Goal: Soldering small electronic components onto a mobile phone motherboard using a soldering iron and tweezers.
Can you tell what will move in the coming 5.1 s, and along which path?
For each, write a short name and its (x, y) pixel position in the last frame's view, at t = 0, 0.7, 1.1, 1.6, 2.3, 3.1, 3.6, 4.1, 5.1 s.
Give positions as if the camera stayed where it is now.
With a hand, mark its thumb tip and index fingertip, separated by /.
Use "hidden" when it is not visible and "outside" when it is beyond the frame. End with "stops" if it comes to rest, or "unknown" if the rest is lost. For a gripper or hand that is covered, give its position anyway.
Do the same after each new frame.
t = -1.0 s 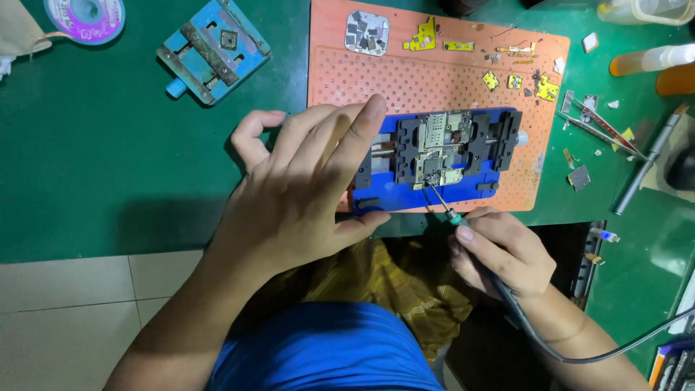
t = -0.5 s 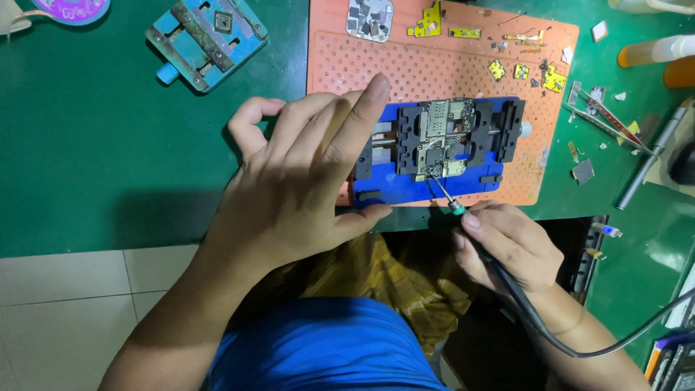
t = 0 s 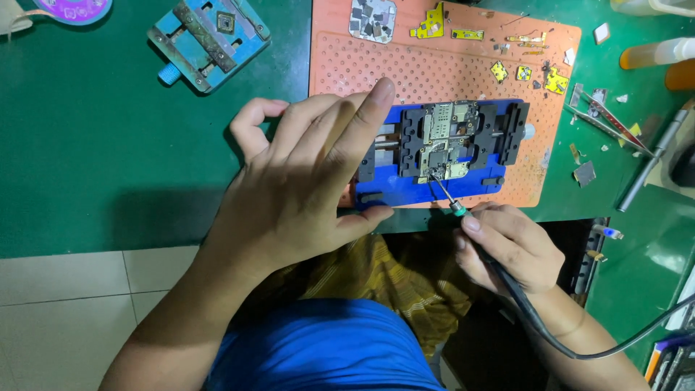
soldering iron with green and black handle: (489, 258) (492, 258) (492, 256) (494, 257) (491, 257) (491, 253) (496, 253) (498, 253) (522, 247)
right hand: (459, 235)/(469, 219) (463, 234)/(471, 218) (463, 235)/(471, 218) (466, 237)/(473, 221) (464, 235)/(472, 220) (463, 233)/(473, 217) (466, 233)/(475, 217) (470, 235)/(477, 217) (492, 232)/(495, 210)

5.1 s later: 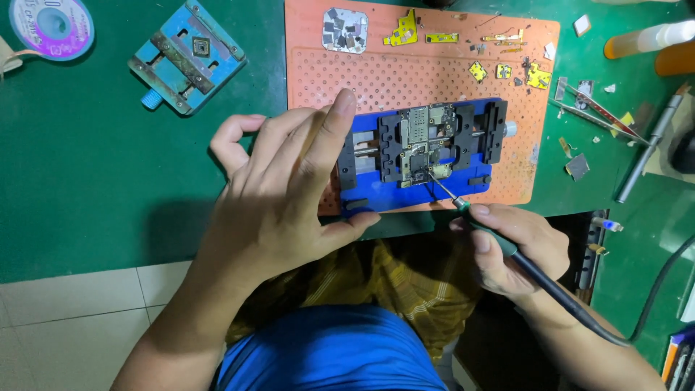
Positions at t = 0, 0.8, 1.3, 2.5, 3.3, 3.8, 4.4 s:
right hand: (475, 233)/(478, 210) (477, 233)/(469, 208) (474, 234)/(465, 207) (476, 236)/(469, 213) (478, 234)/(470, 211) (478, 235)/(470, 212) (476, 237)/(467, 222)

